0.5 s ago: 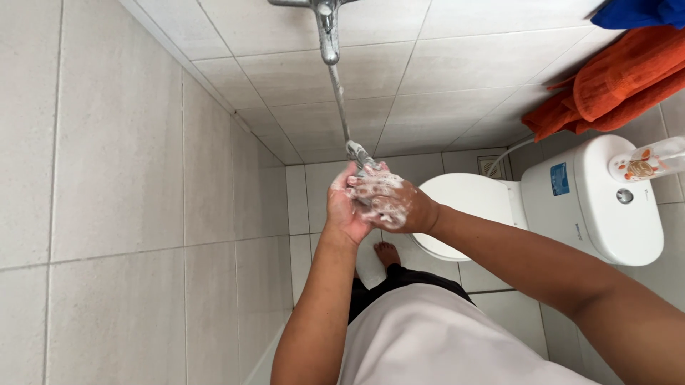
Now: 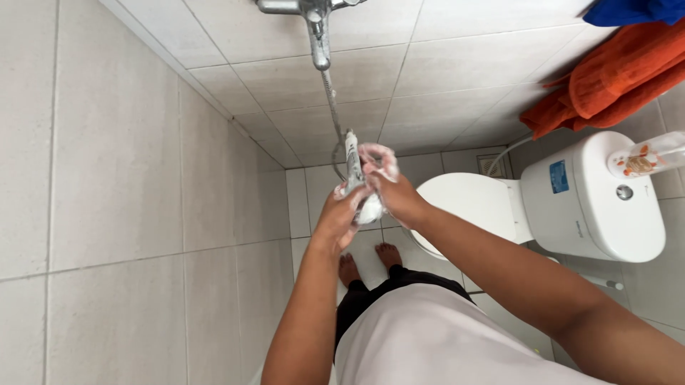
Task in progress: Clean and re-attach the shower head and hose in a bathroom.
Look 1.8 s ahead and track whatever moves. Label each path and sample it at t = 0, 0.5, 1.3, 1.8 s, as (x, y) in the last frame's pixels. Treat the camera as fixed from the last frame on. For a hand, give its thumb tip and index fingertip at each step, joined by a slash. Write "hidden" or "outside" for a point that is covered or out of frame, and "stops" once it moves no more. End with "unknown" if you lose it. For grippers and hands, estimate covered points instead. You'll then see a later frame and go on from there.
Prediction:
soapy chrome shower head: (361, 190) (358, 200) (360, 200) (361, 205)
flexible metal shower hose: (335, 118) (321, 126) (318, 137) (337, 115)
left hand: (368, 183)/(368, 179) (363, 194)/(359, 184) (341, 181)/(371, 173) (329, 183)/(366, 185)
right hand: (368, 165)/(363, 152) (354, 171)/(350, 156) (356, 179)/(346, 157) (352, 203)/(349, 204)

